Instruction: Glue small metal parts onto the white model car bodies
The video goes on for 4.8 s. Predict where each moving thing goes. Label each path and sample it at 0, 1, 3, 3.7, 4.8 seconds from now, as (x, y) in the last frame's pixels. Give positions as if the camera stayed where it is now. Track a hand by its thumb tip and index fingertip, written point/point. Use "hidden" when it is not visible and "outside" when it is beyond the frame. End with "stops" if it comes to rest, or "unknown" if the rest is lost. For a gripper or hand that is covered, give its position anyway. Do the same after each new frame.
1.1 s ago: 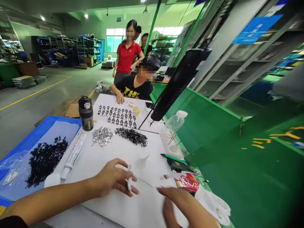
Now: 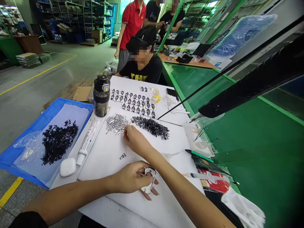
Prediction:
white model car body: (148, 181) (142, 175) (140, 170) stops
translucent glue squeeze bottle: (166, 156) (166, 156) (183, 204) (192, 207) (169, 168)
left hand: (161, 181)/(156, 174) (145, 165)/(147, 165) (153, 175)/(144, 162) (152, 174)/(144, 162) (149, 173)/(145, 164)
right hand: (126, 134)/(126, 134) (147, 165)/(147, 167) (166, 191)/(173, 210) (174, 191)/(180, 211) unknown

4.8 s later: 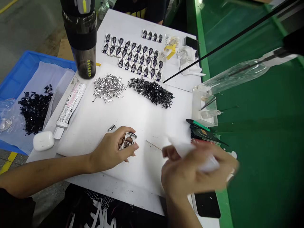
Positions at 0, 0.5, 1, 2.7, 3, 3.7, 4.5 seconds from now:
white model car body: (128, 141) (130, 144) (133, 150) (134, 146) (133, 144) (133, 145) (137, 145)
translucent glue squeeze bottle: (163, 138) (157, 125) stops
clear plastic syringe: (210, 150) (210, 150) (210, 150) (210, 150) (210, 150) (210, 150) outside
left hand: (141, 147)/(136, 134) (140, 145)/(139, 130) (140, 151)/(143, 133) (147, 143)/(140, 130) (144, 141)/(139, 130) (145, 140)/(144, 132) (140, 134)/(145, 128)

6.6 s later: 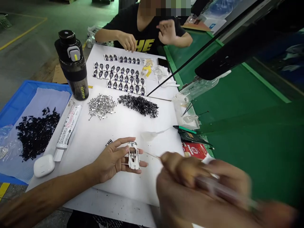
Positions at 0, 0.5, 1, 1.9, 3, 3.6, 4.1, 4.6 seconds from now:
clear plastic syringe: (216, 187) (182, 159) (182, 162) (172, 159) (185, 145) stops
left hand: (133, 145)/(136, 140) (133, 148)/(137, 141) (134, 148)/(138, 142) (133, 148)/(138, 142) (133, 147)/(136, 142) (135, 148)/(137, 143) (135, 147)/(137, 141) (132, 143)/(130, 135)
right hand: (245, 174)/(189, 167) (202, 146)/(183, 163) (197, 147)/(178, 167) (184, 142)/(167, 161) (201, 144)/(207, 143) (116, 101)/(121, 98) (145, 151)/(136, 145) (150, 164)/(152, 156)

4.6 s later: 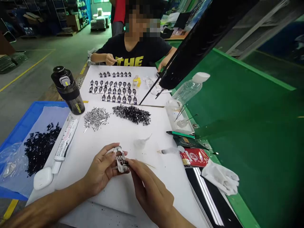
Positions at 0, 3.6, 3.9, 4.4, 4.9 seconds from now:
white model car body: (121, 160) (116, 158) (115, 151) (120, 155) (126, 160)
left hand: (117, 151)/(118, 144) (114, 153)/(116, 145) (110, 148)/(111, 142) (116, 153)/(121, 145) (121, 161)/(130, 152)
right hand: (135, 170)/(130, 161) (133, 178)/(137, 184) (120, 159)/(124, 152) (124, 160)/(124, 154) (133, 160)/(133, 157)

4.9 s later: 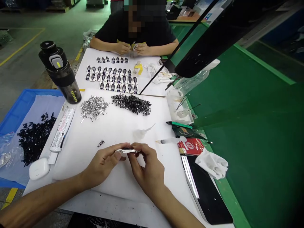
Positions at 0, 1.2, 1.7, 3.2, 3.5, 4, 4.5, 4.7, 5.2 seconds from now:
white model car body: (126, 151) (122, 151) (124, 156) (123, 151) (124, 158) (122, 155) (119, 156) (119, 156) (122, 153)
left hand: (122, 152)/(131, 143) (122, 151)/(125, 139) (123, 159)/(129, 149) (122, 155)/(124, 147) (121, 151)/(122, 149) (120, 150)/(121, 148) (121, 155)/(121, 148) (122, 154)/(121, 147) (125, 152)/(120, 143)
right hand: (133, 151)/(133, 147) (130, 154)/(128, 142) (135, 156)/(133, 146) (129, 157)/(129, 144) (128, 167)/(130, 149) (128, 163)/(129, 151) (131, 166)/(129, 153) (171, 167)/(171, 157) (214, 195)/(218, 178)

